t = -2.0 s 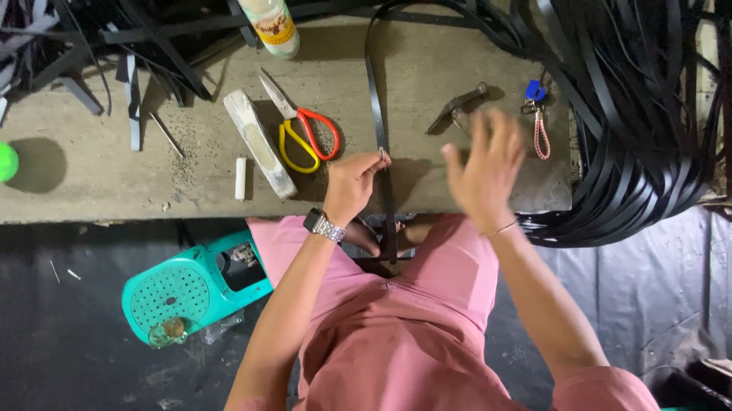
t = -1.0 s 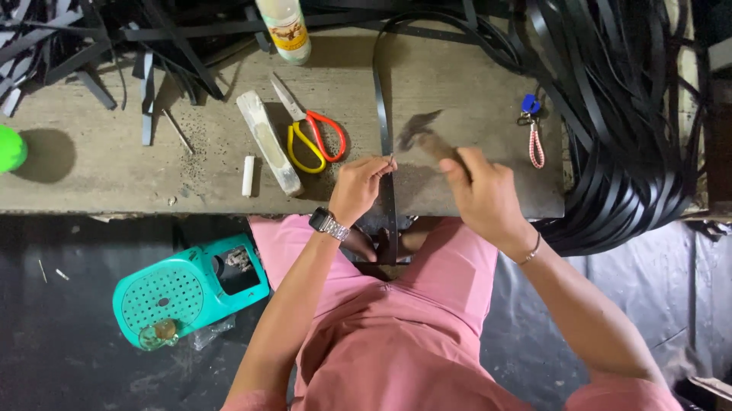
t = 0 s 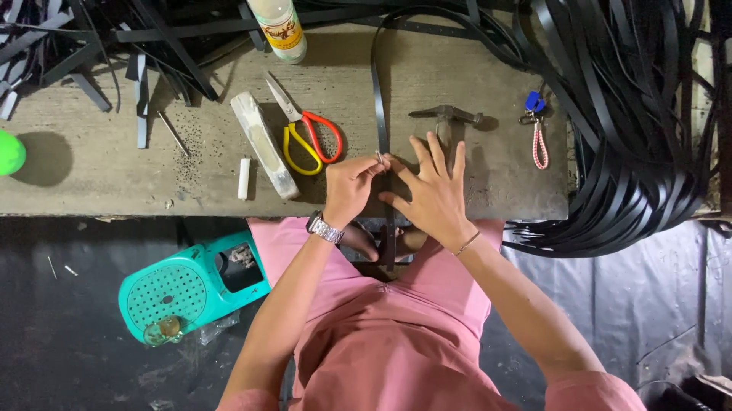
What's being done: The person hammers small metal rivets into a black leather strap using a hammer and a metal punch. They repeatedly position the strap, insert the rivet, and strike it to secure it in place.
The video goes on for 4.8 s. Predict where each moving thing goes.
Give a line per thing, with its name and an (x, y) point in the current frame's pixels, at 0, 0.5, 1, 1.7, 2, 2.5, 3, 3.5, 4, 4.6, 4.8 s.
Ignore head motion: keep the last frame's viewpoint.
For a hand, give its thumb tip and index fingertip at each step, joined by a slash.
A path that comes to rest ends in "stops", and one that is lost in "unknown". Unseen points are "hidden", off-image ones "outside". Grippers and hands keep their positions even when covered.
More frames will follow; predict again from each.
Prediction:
hammer with wooden handle: (444, 130) (444, 130) (444, 130) (419, 168) (451, 150) (425, 152) (474, 133) (474, 133) (474, 133) (468, 126) (456, 145)
right hand: (377, 196)/(389, 158) (377, 205)/(394, 167) (378, 203)/(402, 169) (423, 184)/(447, 179) (449, 184)/(463, 180) (423, 172)/(447, 169) (398, 178)/(389, 142) (381, 193)/(389, 153) (381, 194)/(391, 155) (465, 140)/(483, 135) (452, 171)/(471, 181)

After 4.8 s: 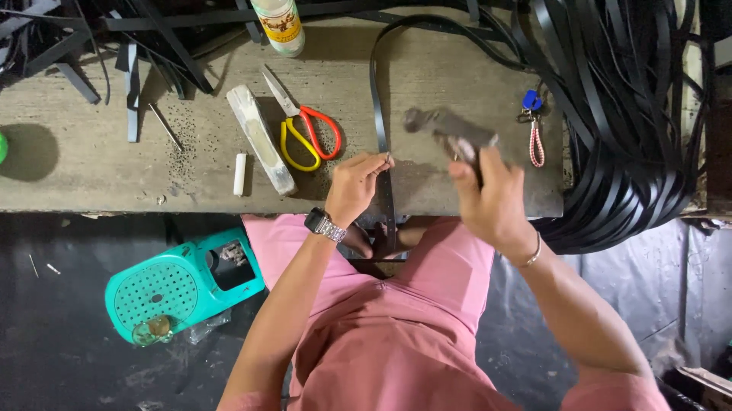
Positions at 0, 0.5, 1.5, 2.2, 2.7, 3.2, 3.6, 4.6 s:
hammer with wooden handle: (460, 144) (428, 154) (479, 132) (479, 132) (465, 132) (421, 152) (462, 123) (470, 135)
thin metal punch: (389, 159) (392, 164) (367, 148) (380, 149) (386, 155) (389, 158) (387, 154) (363, 148)
left hand: (383, 162)/(395, 161) (382, 167)/(394, 168) (366, 148)/(376, 151) (376, 154)/(387, 157) (376, 160)/(390, 159) (380, 160)/(391, 163) (381, 161)/(392, 160) (362, 147)/(373, 151)
right hand: (455, 171)/(472, 180) (427, 174)/(450, 177) (384, 185)/(385, 150) (402, 169)/(407, 145) (458, 161)/(474, 166) (410, 183)/(434, 174) (465, 145)/(476, 123) (390, 194)/(395, 170)

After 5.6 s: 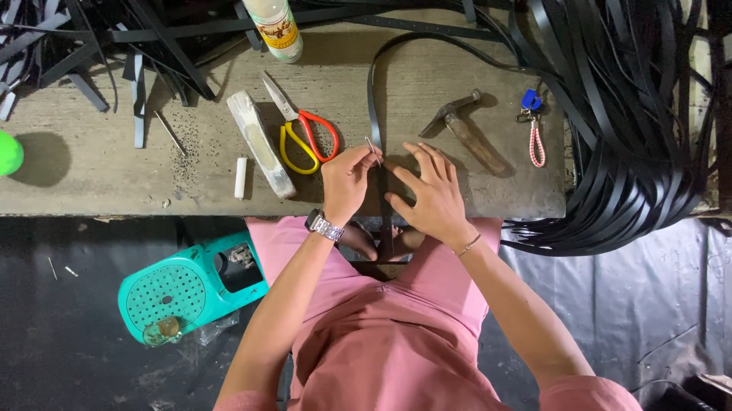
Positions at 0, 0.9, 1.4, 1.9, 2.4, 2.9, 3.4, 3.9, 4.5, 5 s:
hammer with wooden handle: (467, 134) (451, 133) (406, 155) (461, 118) (467, 130) stops
thin metal punch: (373, 152) (381, 155) (385, 159) (385, 155) (342, 145) (355, 154) (351, 163) stops
black leather strap: (371, 82) (371, 79) (373, 80) (371, 76) (368, 78) (367, 79) (373, 83) (374, 86) (365, 93) (363, 96)
left hand: (373, 152)/(381, 156) (375, 159)/(387, 162) (374, 163)/(388, 166) (380, 161)/(389, 162) (337, 147)/(352, 148) (351, 173)/(349, 166) (373, 205)/(379, 201) (389, 236)/(395, 231) (371, 242)/(385, 246) (379, 237)/(398, 247)
right hand: (389, 196)/(396, 173) (446, 154)/(461, 165) (405, 176)/(433, 176) (462, 142)/(471, 120) (379, 183)/(397, 134) (379, 184)/(390, 161) (399, 203)/(398, 209) (404, 204)/(397, 192) (383, 261)/(382, 245) (394, 193)/(378, 180)

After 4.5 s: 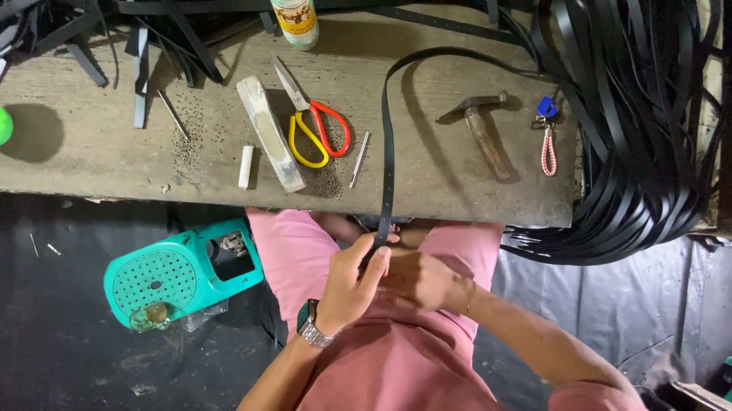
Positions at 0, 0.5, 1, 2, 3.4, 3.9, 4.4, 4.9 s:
black leather strap: (385, 89) (384, 92) (405, 78) (432, 143) hidden hidden hidden hidden
left hand: (383, 243)/(396, 248) (388, 238)/(406, 249) (388, 242)/(405, 246) (456, 244)/(422, 237) outside (545, 232)/(547, 230) (545, 224)/(550, 229) (544, 254)/(505, 267)
right hand: (387, 261)/(387, 245) (406, 194)/(391, 180) (407, 176)/(406, 159) (458, 249)/(452, 248) outside (603, 250)/(613, 245) (582, 240)/(591, 246) (520, 241)/(511, 241)

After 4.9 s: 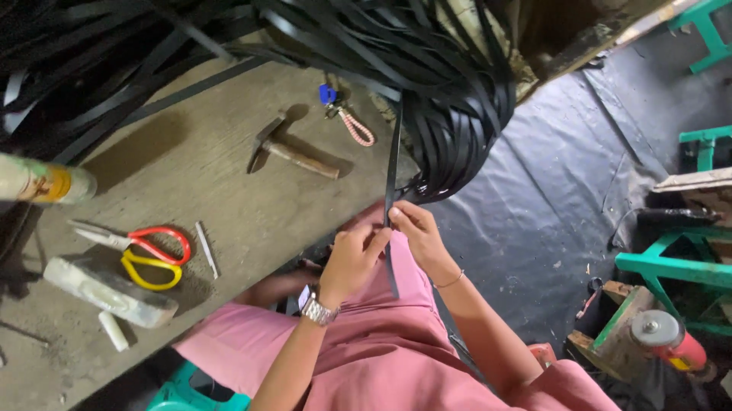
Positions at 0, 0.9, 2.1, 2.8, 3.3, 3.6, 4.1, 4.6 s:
thin metal punch: (206, 249) (206, 249) (223, 225) (207, 230) (210, 229) (212, 230) (212, 230) (218, 228)
black leather strap: (395, 148) (192, 171) (162, 166) (172, 163) (175, 167) stops
left hand: (390, 223)/(376, 252) (263, 290)/(282, 289) (236, 241)/(228, 248) (210, 230)/(208, 225) (213, 229)/(213, 224) (215, 228)/(215, 223) (217, 228)/(216, 224) (227, 229)/(230, 228)
right hand: (392, 211)/(386, 216) (163, 122)/(163, 127) (253, 267)/(221, 218) (243, 263)/(219, 213) (247, 262)/(218, 215) stops

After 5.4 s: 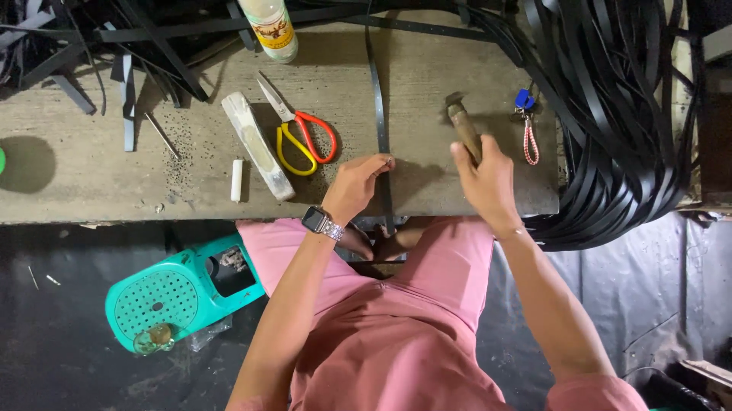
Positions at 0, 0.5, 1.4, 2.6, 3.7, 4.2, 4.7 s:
hammer with wooden handle: (463, 126) (452, 162) (454, 126) (454, 126) (459, 131) (465, 130) (465, 130)
thin metal punch: (389, 161) (392, 163) (386, 155) (382, 157) (387, 158) (372, 151) (371, 151)
left hand: (378, 167)/(390, 168) (377, 167)/(391, 170) (381, 162)/(388, 163) (376, 162)/(388, 168) (378, 164)/(390, 170) (375, 155)/(379, 159) (374, 153)/(379, 155)
right hand: (457, 146)/(473, 146) (444, 194)/(465, 196) (387, 174)/(385, 145) (432, 141)/(455, 119) (451, 148)/(472, 134) (381, 180)/(382, 152) (373, 191)/(384, 153)

